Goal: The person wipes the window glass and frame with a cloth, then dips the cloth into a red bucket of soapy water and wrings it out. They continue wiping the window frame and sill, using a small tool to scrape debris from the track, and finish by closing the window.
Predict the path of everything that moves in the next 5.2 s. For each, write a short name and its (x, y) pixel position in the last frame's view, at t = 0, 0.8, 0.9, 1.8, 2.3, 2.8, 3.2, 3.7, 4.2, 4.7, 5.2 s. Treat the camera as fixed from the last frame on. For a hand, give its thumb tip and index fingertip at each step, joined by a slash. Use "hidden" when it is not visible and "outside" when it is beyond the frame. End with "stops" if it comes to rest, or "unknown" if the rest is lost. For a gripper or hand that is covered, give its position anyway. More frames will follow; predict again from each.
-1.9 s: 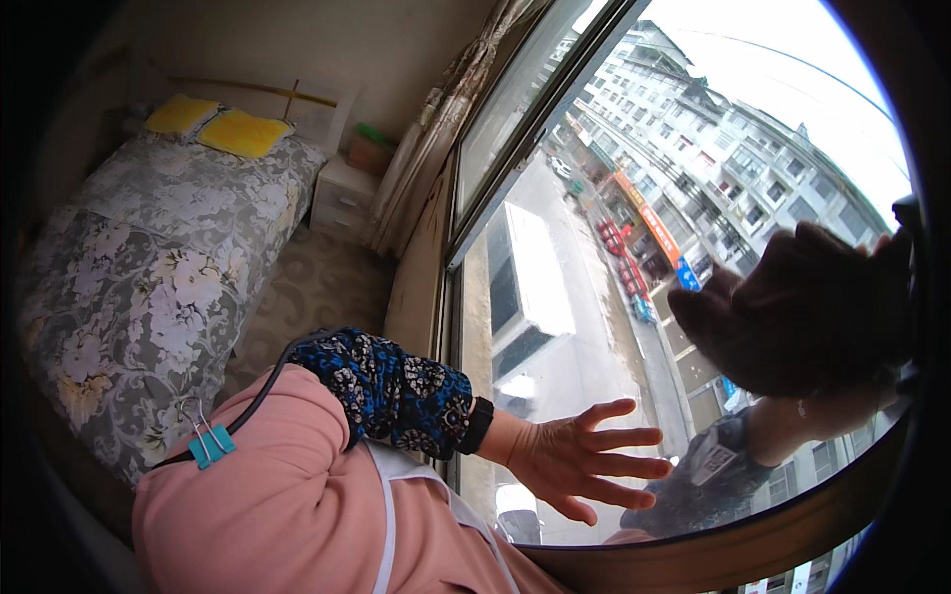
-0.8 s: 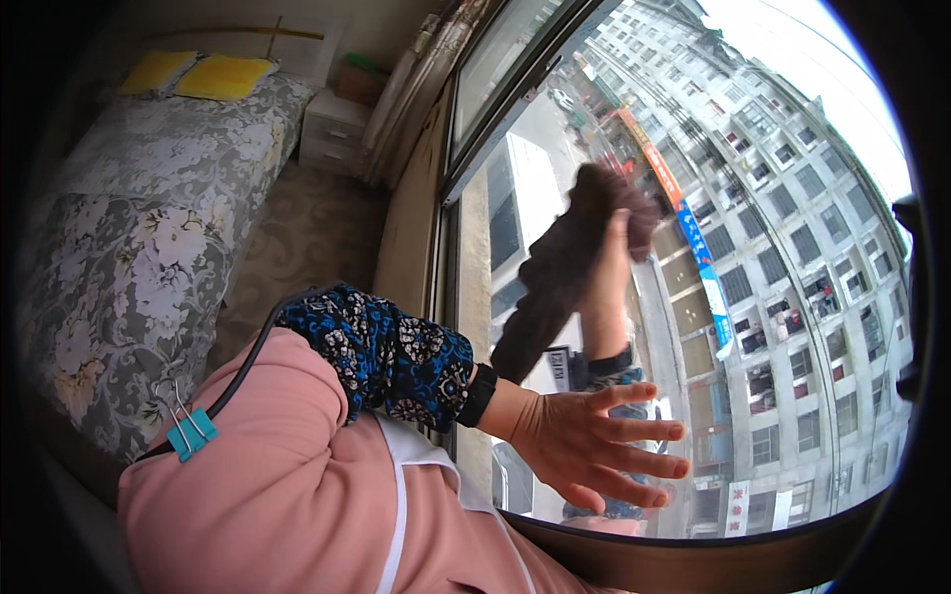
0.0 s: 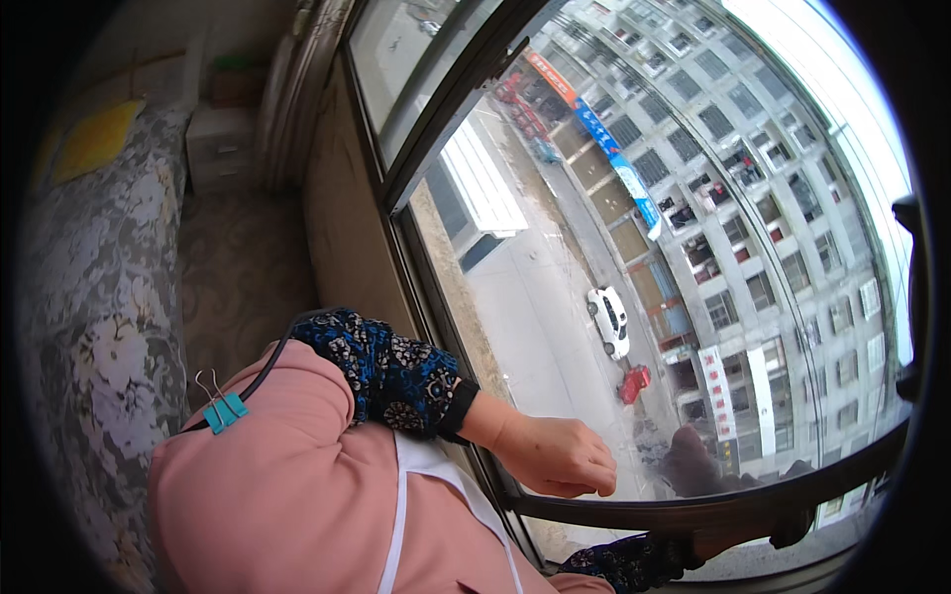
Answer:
dark brown cloth: (706, 472) (446, 212) (450, 183) (552, 352) (662, 12) (482, 186) (665, 92) (870, 265) (750, 45) hidden hidden
left hand: (590, 493)/(596, 491) (433, 332)/(466, 315) (457, 283)/(487, 270) (551, 361)/(597, 354) outside (505, 239)/(509, 189) (675, 131)/(709, 90) (832, 295)/(875, 270) (745, 56)/(767, 29) unknown
right hand: (790, 484)/(797, 480) (646, 413)/(703, 406) (708, 450)/(753, 463) (734, 503)/(743, 509) (733, 506)/(742, 516) (733, 504)/(743, 512) (730, 491)/(743, 501) (727, 489)/(743, 502) (729, 495)/(744, 505) (714, 487)/(733, 502) (711, 481)/(734, 502)

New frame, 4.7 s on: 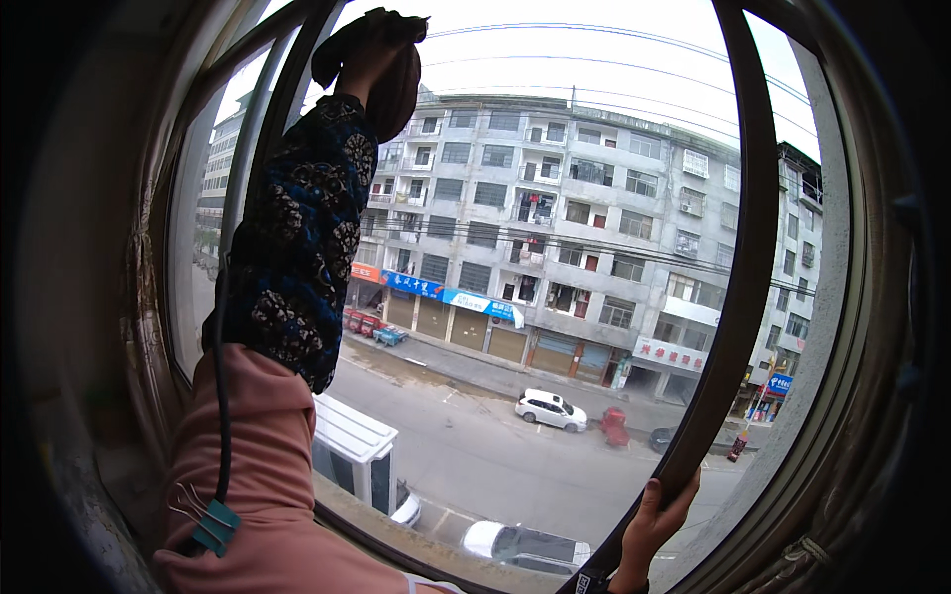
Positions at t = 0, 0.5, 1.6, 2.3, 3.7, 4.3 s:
dark brown cloth: (383, 62) (632, 42) (634, 441) (651, 491) (447, 373) (327, 376)
left hand: (413, 34)/(415, 22) (668, 20)/(660, 3) (628, 443)/(644, 442) (517, 505)/(579, 435) (642, 519)/(646, 464) (633, 515)/(612, 482)
right hand: (657, 479)/(694, 462) (650, 479)/(694, 462) (629, 514)/(684, 488) (718, 509)/(699, 460) (463, 339)/(441, 340) (319, 338)/(295, 347)

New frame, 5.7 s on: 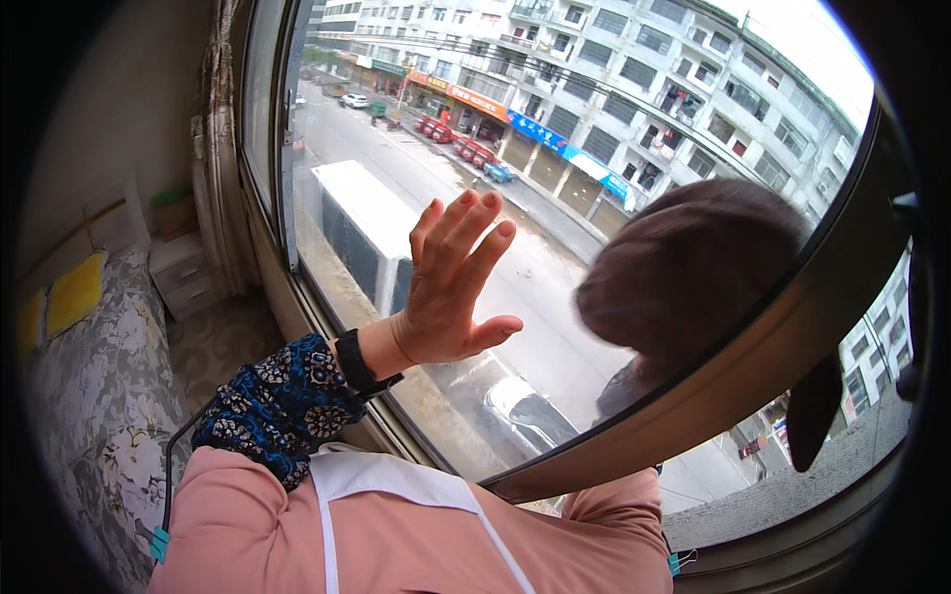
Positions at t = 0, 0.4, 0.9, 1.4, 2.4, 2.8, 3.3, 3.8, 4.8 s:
dark brown cloth: (691, 275) (487, 400) (745, 402) (681, 554) (290, 333) (253, 256) (257, 216) (255, 218) (307, 230)
dark-framed sliding window pane: (520, 134) (520, 134) (520, 134) (520, 134) (520, 134) (533, 169) (534, 157) (541, 151) (570, 170)
left hand: (524, 325)/(509, 221) (520, 322)/(511, 216) (489, 331)/(497, 262) (304, 161)/(286, 132) (296, 358)/(310, 348) (274, 261)/(281, 245) (277, 217)/(276, 202) (264, 201)/(261, 196) (333, 238)/(337, 226)
right hand: (632, 236)/(626, 211) (555, 273)/(559, 251) (739, 386)/(761, 366) (669, 442)/(713, 424) (346, 364)/(356, 313) (595, 492)/(621, 491) (606, 488)/(647, 509) (628, 500)/(645, 514) (677, 548)/(678, 551)

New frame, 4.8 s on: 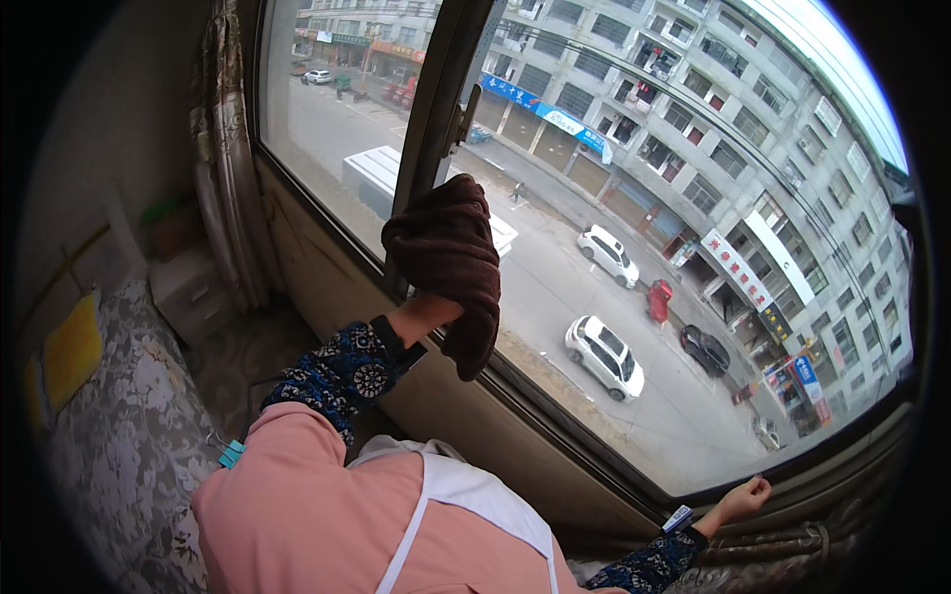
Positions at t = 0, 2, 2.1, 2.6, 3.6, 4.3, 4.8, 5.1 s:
dark brown cloth: (449, 260) (696, 68) (689, 60) (516, 131) (484, 457) outside outside outside
dark-framed sliding window pane: (684, 193) (758, 189) stops
right hand: (761, 476)/(761, 479) (749, 479)/(752, 481) (749, 480)/(751, 481) (727, 475)/(735, 471) (475, 500)/(485, 498) outside outside outside

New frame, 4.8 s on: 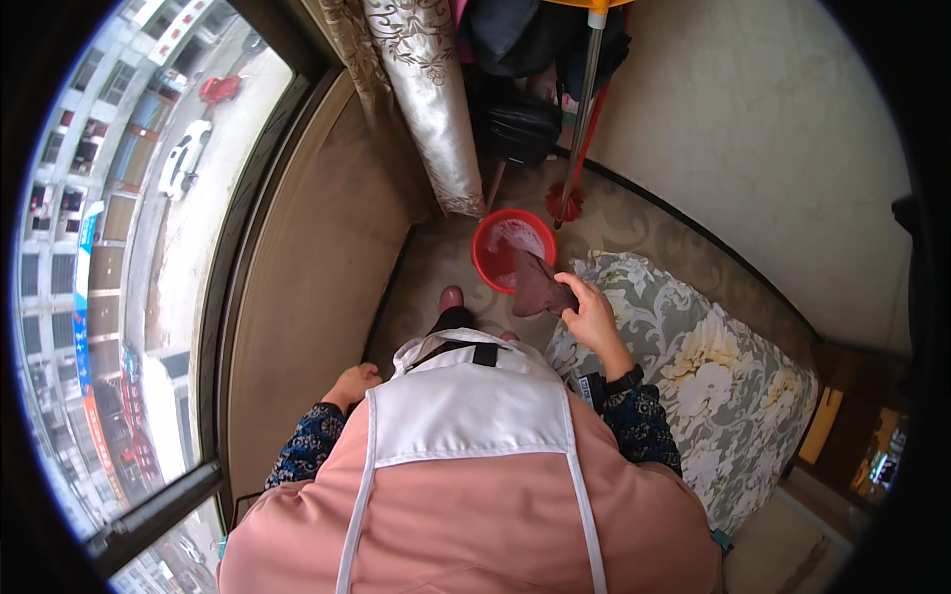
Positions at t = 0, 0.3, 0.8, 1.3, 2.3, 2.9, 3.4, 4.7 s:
dark brown cloth: (538, 287) (516, 252) (503, 267) (473, 264) (481, 253) (473, 252) (476, 252) (522, 289)
left hand: (379, 380)/(374, 370) (371, 316)/(369, 311) (395, 318)/(393, 319) (429, 354)/(429, 353) (434, 378)/(429, 369) (432, 378)/(428, 371) (429, 383)/(425, 376) (493, 295)/(496, 267)
right hand: (569, 308)/(559, 276) (538, 270)/(537, 243) (540, 234)/(536, 238) (478, 242)/(476, 239) (487, 265)/(484, 249) (499, 255)/(492, 237) (491, 254)/(480, 238) (515, 276)/(519, 253)

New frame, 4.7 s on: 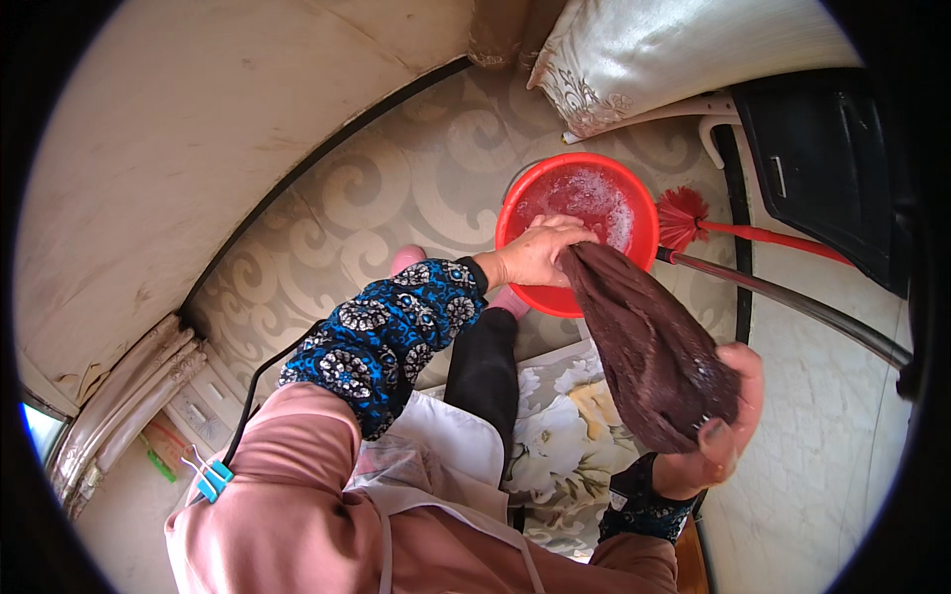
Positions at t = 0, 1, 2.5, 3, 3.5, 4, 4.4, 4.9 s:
dark brown cloth: (649, 349) (573, 238) (594, 271) (577, 243) (588, 252) (609, 250) (573, 237) (597, 236)
left hand: (569, 279)/(595, 240) (585, 242)/(595, 255) (582, 267)/(594, 290) (580, 275)/(574, 266) (587, 269)/(583, 273) (607, 284)/(596, 289) (577, 272)/(558, 249) (587, 269)/(575, 236)
right hand: (711, 423)/(723, 340) (588, 305)/(593, 278) (641, 252)/(624, 219) (574, 218)/(582, 209) (626, 227)/(620, 204) (616, 229)/(619, 210) (575, 215)/(585, 207) (595, 235)/(602, 226)

